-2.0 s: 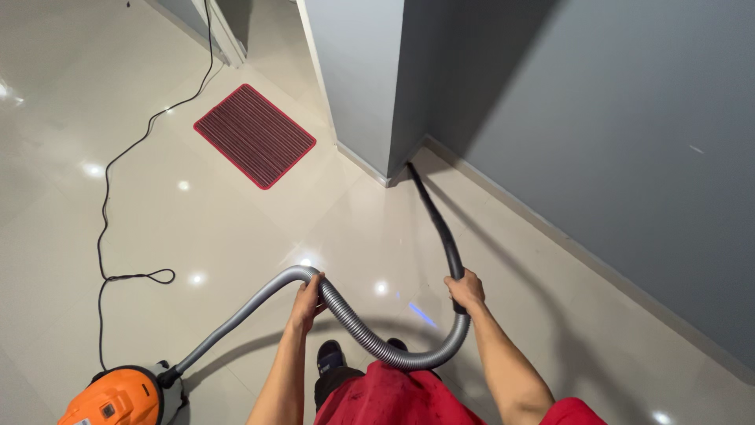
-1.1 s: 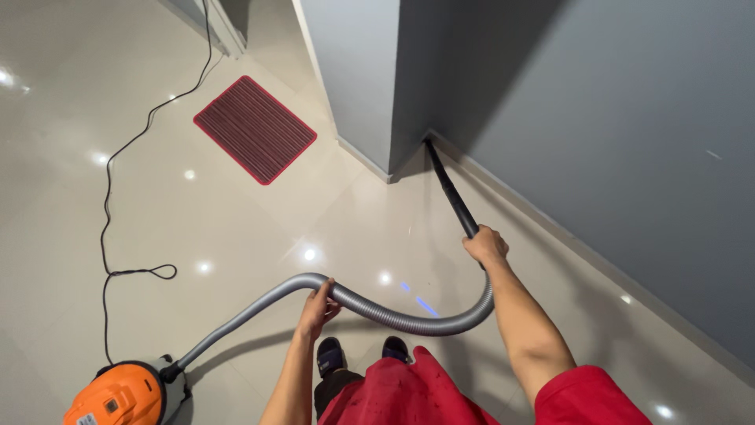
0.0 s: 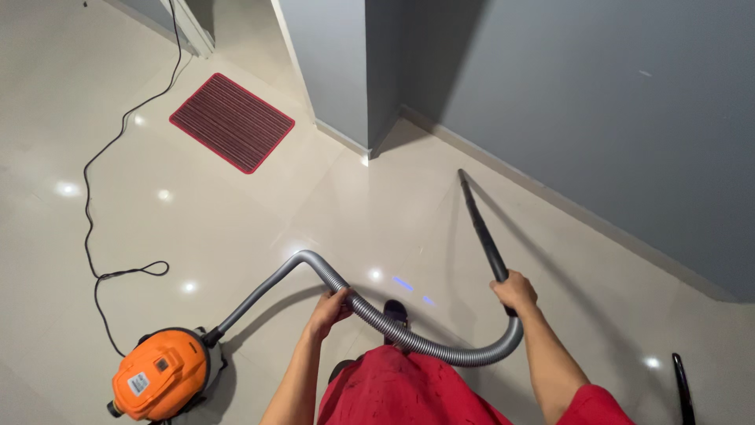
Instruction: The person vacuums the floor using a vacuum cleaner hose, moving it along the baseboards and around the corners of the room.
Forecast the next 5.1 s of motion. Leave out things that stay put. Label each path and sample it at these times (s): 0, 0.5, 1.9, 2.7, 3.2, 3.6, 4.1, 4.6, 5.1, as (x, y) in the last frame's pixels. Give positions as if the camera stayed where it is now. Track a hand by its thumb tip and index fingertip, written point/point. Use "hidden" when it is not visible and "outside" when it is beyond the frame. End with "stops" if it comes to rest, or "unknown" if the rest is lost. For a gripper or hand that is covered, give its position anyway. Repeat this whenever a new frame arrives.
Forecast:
grey vacuum hose with black nozzle: (439, 351) (416, 407) (387, 348) (387, 324) (349, 307) (339, 309) (316, 301) (302, 296) (304, 315)
left hand: (347, 289)/(352, 294) (337, 323)/(342, 324) (273, 311)/(282, 312) (279, 296)/(295, 298) (246, 302)/(260, 301) (240, 280)/(262, 285) (227, 273)/(234, 280) (214, 271)/(226, 282) (220, 270)/(237, 278)
right hand: (494, 285)/(499, 285) (466, 350)/(471, 344) (406, 258)/(410, 256) (384, 230)/(388, 227) (362, 201)/(366, 197) (346, 208)/(350, 205) (335, 200)/(341, 193) (306, 182)/(320, 173) (315, 202)/(330, 199)

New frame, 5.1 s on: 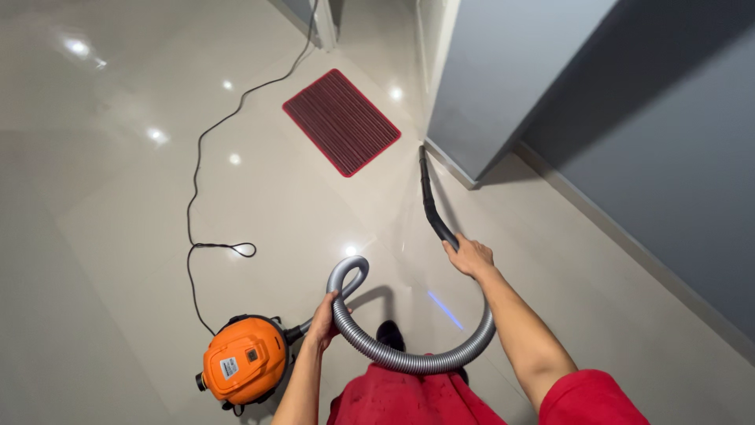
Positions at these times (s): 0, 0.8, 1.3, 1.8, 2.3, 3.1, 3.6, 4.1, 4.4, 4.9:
grey vacuum hose with black nozzle: (413, 364) outside outside outside outside outside outside outside outside outside
left hand: (334, 290)/(345, 299) (386, 325)/(391, 339) (413, 385)/(421, 396) (435, 404)/(439, 415) outside outside outside outside outside (529, 421)/(525, 414)
right hand: (445, 243)/(457, 240) (541, 319)/(545, 332) (564, 385)/(570, 379) outside outside outside outside outside outside outside

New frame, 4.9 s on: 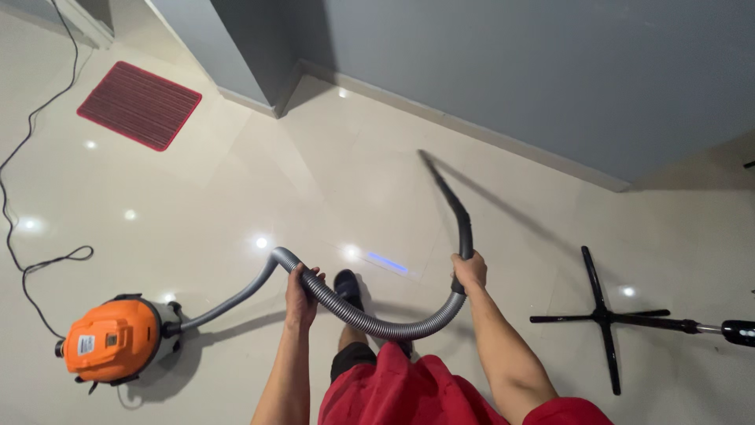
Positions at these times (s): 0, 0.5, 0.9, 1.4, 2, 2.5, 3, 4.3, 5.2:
grey vacuum hose with black nozzle: (387, 329) (366, 301) (369, 273) (324, 269) (329, 234) (364, 250) (375, 268) (355, 345) (323, 396)
left hand: (298, 267)/(305, 266) (295, 228)/(300, 231) (295, 214)/(298, 220) (261, 202)/(265, 208) (267, 215)/(272, 224) (302, 212)/(302, 221) (314, 210)/(317, 221) (295, 255)/(301, 263) (251, 304)/(262, 308)
right hand: (453, 256)/(457, 258) (423, 230)/(428, 230) (446, 215)/(453, 220) (369, 194)/(380, 193) (357, 154)/(362, 143) (414, 196)/(422, 192) (447, 227)/(458, 230) (427, 279)/(430, 282) (384, 329)/(390, 330)

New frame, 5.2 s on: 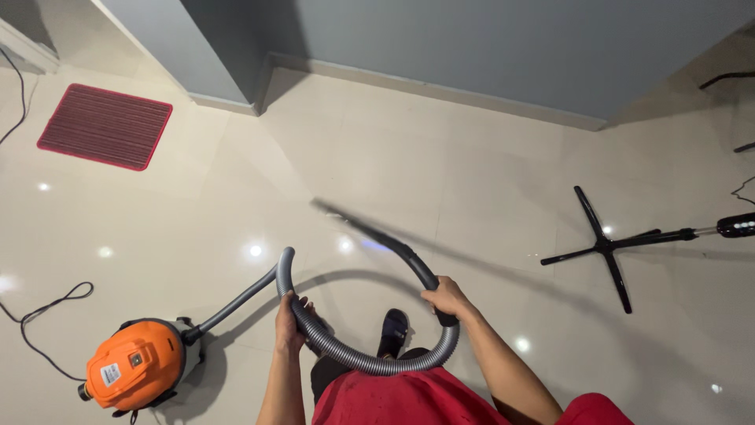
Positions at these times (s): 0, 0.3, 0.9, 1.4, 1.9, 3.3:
grey vacuum hose with black nozzle: (377, 366) (364, 359) (326, 350) (268, 349) (248, 351) (222, 221)
left hand: (289, 292)/(298, 295) (266, 296)/(275, 299) (207, 307)/(229, 308) (153, 324)/(168, 321) (133, 336)/(151, 335) (98, 211)/(117, 215)
right hand: (425, 292)/(430, 293) (422, 282)/(425, 283) (384, 257)/(388, 258) (321, 245)/(325, 245) (276, 237)/(283, 235) (227, 149)/(231, 139)

